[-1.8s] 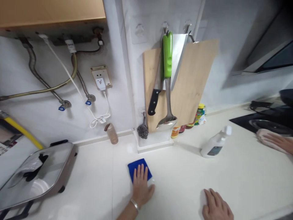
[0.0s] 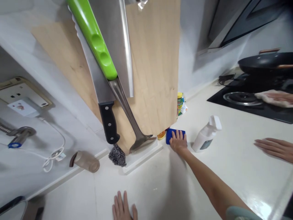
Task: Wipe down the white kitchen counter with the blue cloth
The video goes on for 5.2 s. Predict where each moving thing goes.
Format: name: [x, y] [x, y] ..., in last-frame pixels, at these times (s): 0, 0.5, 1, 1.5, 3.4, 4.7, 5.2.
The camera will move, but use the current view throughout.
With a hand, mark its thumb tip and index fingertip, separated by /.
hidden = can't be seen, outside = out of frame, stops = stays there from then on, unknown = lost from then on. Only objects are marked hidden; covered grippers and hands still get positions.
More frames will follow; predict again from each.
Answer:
blue cloth: [175, 136] [174, 164] outside [264, 192] [264, 194] outside outside
right hand: [171, 138]/[174, 131] [170, 168]/[169, 156] outside/[200, 215] [265, 196]/[255, 178] [266, 197]/[284, 199] outside outside

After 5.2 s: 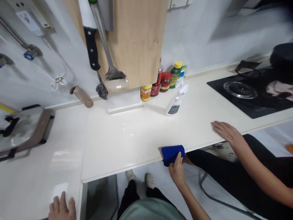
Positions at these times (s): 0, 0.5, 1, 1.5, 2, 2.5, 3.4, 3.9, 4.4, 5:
blue cloth: [173, 155] [172, 155] [166, 157] [119, 173] [92, 183] [134, 171] [114, 178] [94, 190] [96, 194] outside
left hand: [71, 201]/[63, 194] [71, 202]/[63, 195] [72, 203]/[63, 196] [74, 207]/[64, 200] outside outside outside outside outside outside
right hand: [171, 162]/[180, 154] [174, 161]/[168, 153] [163, 165]/[158, 154] [119, 178]/[111, 170] [94, 186]/[80, 184] [136, 175]/[127, 171] [116, 182]/[105, 177] [97, 192]/[85, 189] [93, 190]/[87, 188] [79, 213]/outside

